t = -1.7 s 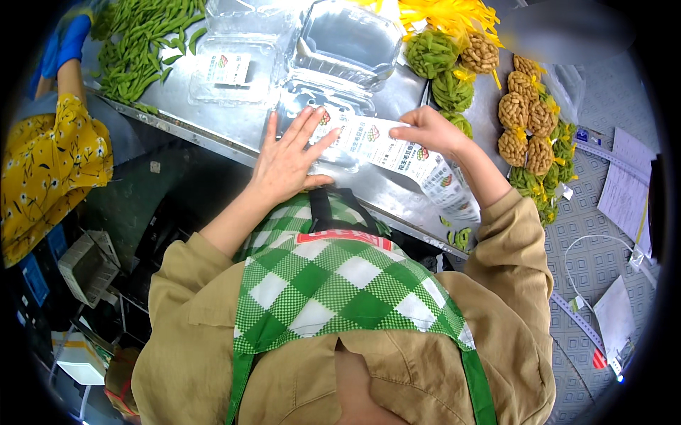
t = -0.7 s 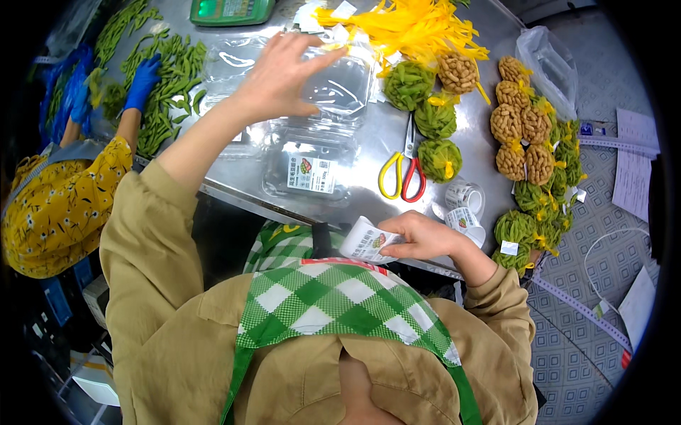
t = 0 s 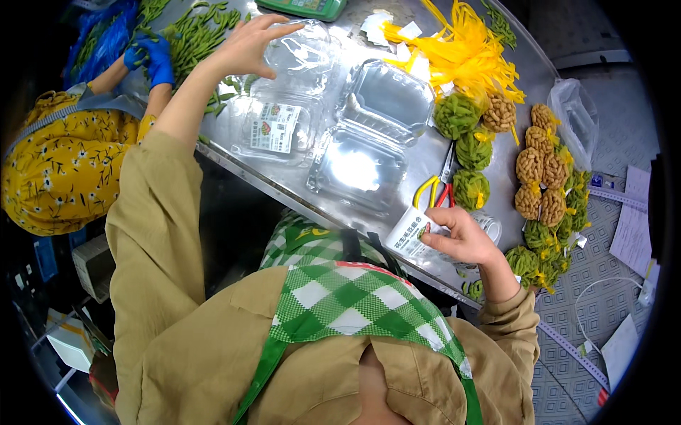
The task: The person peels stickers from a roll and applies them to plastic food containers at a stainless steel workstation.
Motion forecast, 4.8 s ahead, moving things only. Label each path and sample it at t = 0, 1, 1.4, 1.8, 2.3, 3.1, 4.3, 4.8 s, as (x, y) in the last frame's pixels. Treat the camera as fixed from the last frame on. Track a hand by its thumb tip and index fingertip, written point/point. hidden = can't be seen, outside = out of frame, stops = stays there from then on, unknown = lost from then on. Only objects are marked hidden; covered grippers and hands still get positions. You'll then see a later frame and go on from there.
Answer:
strip of printed stickers from a roll: (413, 233) (391, 195) (385, 213) (380, 197) (383, 191) (412, 199) (390, 257) (451, 202)
clear plastic clamshell container: (285, 93) (300, 86) stops
clear plastic clamshell container: (372, 133) (372, 133) (372, 133) (372, 133) (372, 133) (372, 133) (381, 138) (396, 147)
left hand: (265, 67)/(302, 25) (385, 205)/(383, 203) (365, 205)/(365, 199) (330, 181)/(326, 159) (341, 189)/(348, 164) (357, 218)/(365, 167) (377, 121)/(416, 90) (388, 140)/(415, 68)
right hand: (424, 240)/(419, 232) (398, 196)/(398, 189) (384, 203)/(394, 200) (376, 181)/(382, 184) (365, 170)/(377, 173) (405, 193)/(406, 187) (397, 268)/(389, 258) (457, 171)/(441, 154)

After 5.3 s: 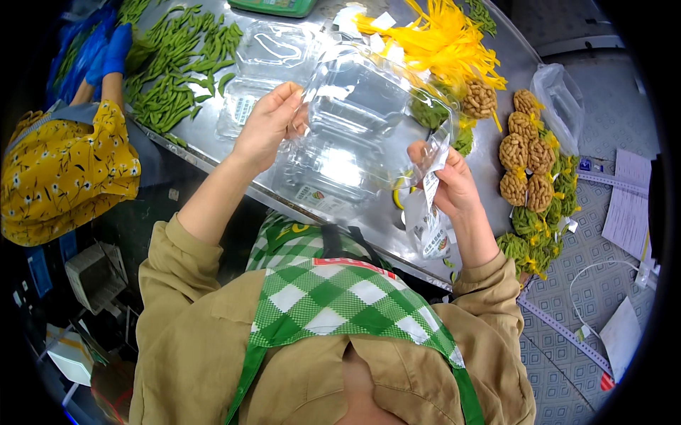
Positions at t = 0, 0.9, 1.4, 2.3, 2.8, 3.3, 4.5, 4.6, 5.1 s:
strip of printed stickers from a roll: (431, 186) (392, 199) (381, 191) (374, 178) (358, 176) (358, 175) (405, 208) (410, 196) (417, 168)
clear plastic clamshell container: (346, 133) (269, 80) (269, 89) (275, 84) stops
left hand: (298, 91)/(301, 101) (237, 48)/(235, 50) (274, 45)/(259, 15) (314, 95)/(310, 82) (333, 170)/(322, 171) (326, 165)/(314, 164) (347, 110)/(393, 70) (349, 110)/(394, 68) (325, 104)/(307, 52)
right hand: (440, 166)/(424, 160) (384, 191)/(382, 183) (379, 182)/(373, 180) (364, 162)/(390, 170) (356, 169)/(367, 169) (351, 168)/(364, 163) (399, 201)/(400, 196) (406, 185)/(404, 178) (424, 139)/(413, 127)

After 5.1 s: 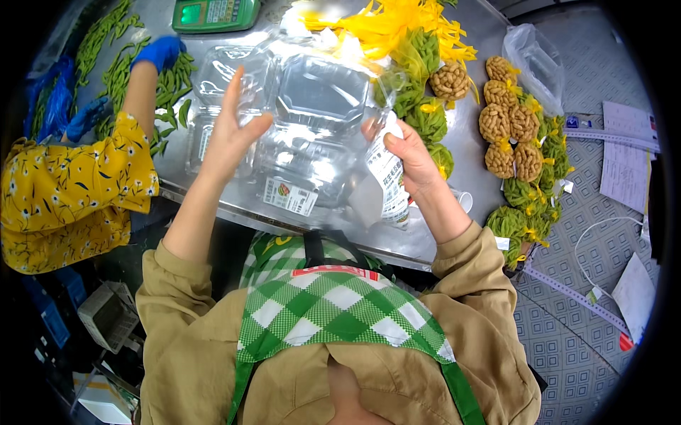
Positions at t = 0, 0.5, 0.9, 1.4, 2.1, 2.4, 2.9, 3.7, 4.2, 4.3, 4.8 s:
strip of printed stickers from a roll: (385, 168) (360, 192) (364, 209) (380, 232) (397, 218) (398, 214) (411, 200) (376, 247) (373, 244) (372, 235) (367, 211)
clear plastic clamshell container: (311, 133) (232, 109) stops
scissors with red and yellow handles: (402, 155) (402, 155) (402, 155) (402, 155) (402, 155) (402, 155) (402, 155) (396, 167) (421, 166) (426, 127) (404, 67)
net bag of green pods: (399, 91) (399, 91) (399, 91) (399, 91) (399, 88) (430, 17) outside hidden hidden hidden hidden
net bag of green pods: (417, 54) (417, 54) (417, 54) (417, 54) (420, 53) (454, 4) outside hidden hidden hidden hidden
left hand: (275, 121)/(251, 69) (201, 66)/(195, 69) (224, 75)/(210, 60) (394, 48)/(429, 35) (409, 33)/(409, 28) outside outside (375, 265)/(366, 256) (374, 263)/(371, 252) (374, 255)/(373, 245) (373, 230)/(377, 221)
right hand: (387, 136)/(374, 125) (361, 184)/(349, 174) (362, 206)/(353, 195) (379, 233)/(373, 221) (401, 222)/(390, 212) (403, 219)/(391, 208) (414, 205)/(410, 199) (385, 192)/(401, 187) (417, 186)/(411, 182) (417, 149)/(410, 146) (372, 33)/(382, 34)

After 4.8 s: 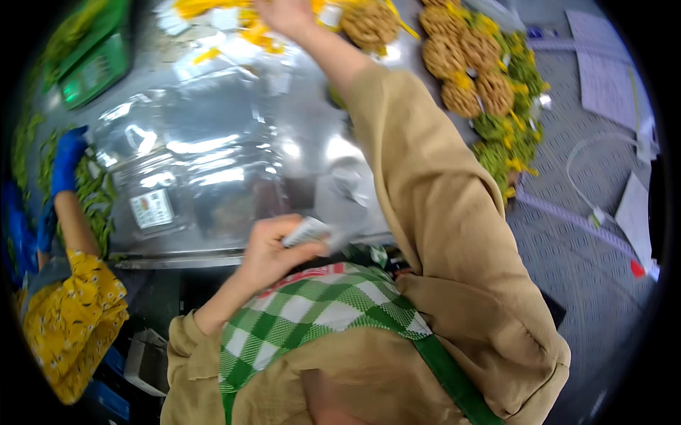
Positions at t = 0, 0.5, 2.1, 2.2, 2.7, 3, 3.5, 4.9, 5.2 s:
strip of printed stickers from a roll: (309, 232) (337, 262) (473, 244) (419, 236) (274, 195) (285, 191) (270, 190) (306, 198) (408, 175)
scissors with red and yellow handles: (307, 34) outside stops
left hand: (322, 251)/(324, 238) (343, 268)/(341, 256) (358, 189)/(362, 156) (336, 192)/(340, 170) (222, 218)/(230, 204) (199, 202)/(196, 187) (171, 173)/(166, 155) (274, 239)/(246, 194) (315, 180)/(293, 139)
right hand: (258, 7)/(274, 2) (352, 264)/(349, 254) (483, 238)/(480, 233) (424, 228)/(427, 220) (263, 187)/(273, 182) (273, 187)/(274, 180) (261, 186)/(267, 175) (308, 199)/(310, 186) (412, 165)/(407, 154)

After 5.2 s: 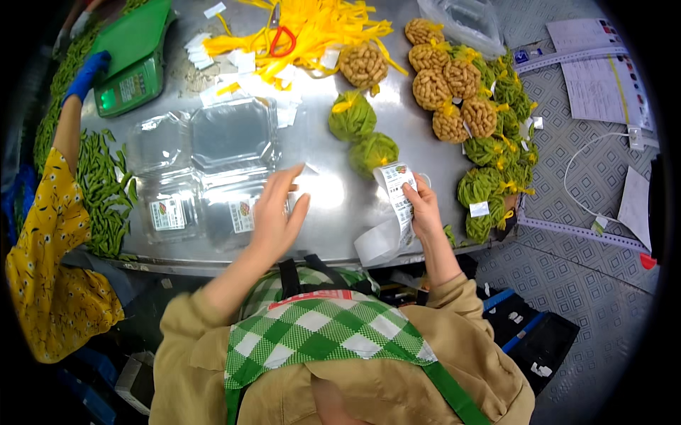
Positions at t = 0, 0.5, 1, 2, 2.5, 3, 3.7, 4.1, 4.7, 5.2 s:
strip of printed stickers from a roll: (398, 197) (363, 131) (352, 113) (351, 230) (312, 252) (311, 244) (297, 184) (228, 205) (299, 234) (280, 222)
clear plastic clamshell container: (242, 173) (242, 173) (242, 173) (242, 173) (242, 173) (242, 173) (225, 185) (166, 214) (158, 179) (152, 194)
net bag of green pods: (351, 117) (339, 76) (367, 47) (357, 49) stops
net bag of green pods: (373, 153) (343, 112) (351, 73) (346, 76) stops
net bag of peanuts: (363, 64) (363, 64) (398, 41) (393, 45) stops
left hand: (311, 195)/(293, 161) (326, 69)/(310, 77) (351, 41)/(344, 43) (329, 235)/(323, 211) (305, 258)/(302, 248) (248, 177)/(226, 134) (202, 175)/(206, 99) (104, 199)/(133, 175) (137, 141)/(129, 141) (159, 168)/(153, 163)
right hand: (400, 187)/(397, 179) (373, 121)/(367, 115) (357, 105)/(360, 95) (357, 228)/(360, 224) (309, 248)/(317, 241) (306, 232)/(307, 229) (294, 166)/(291, 165) (219, 192)/(217, 191) (290, 223)/(293, 223) (272, 210)/(279, 209)

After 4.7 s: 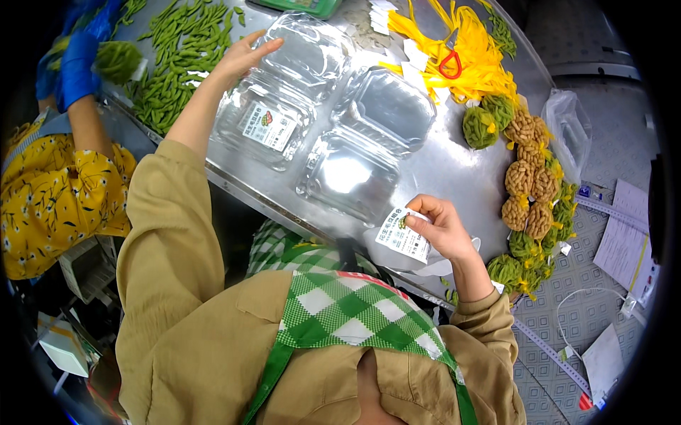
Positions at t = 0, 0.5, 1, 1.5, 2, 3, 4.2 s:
strip of printed stickers from a roll: (405, 234) (391, 213) (370, 196) (372, 196) (437, 225) (456, 174) (393, 216)
clear plastic clamshell container: (282, 93) (297, 106) (297, 106) (297, 106) (297, 106) (297, 106) hidden
clear plastic clamshell container: (368, 143) (368, 143) (368, 143) (368, 143) (368, 143) (397, 165) (283, 102)
left hand: (281, 43)/(258, 36) (293, 85)/(283, 75) (318, 175)/(314, 163) (349, 214)/(355, 175) (351, 226)/(368, 186) (391, 130)/(385, 60) (280, 45)/(256, 32)
right hand: (406, 221)/(404, 221) (393, 200)/(395, 201) (366, 184)/(377, 187) (357, 176)/(370, 174) (437, 212)/(439, 216) (471, 161)/(458, 147) (407, 215)/(403, 216)

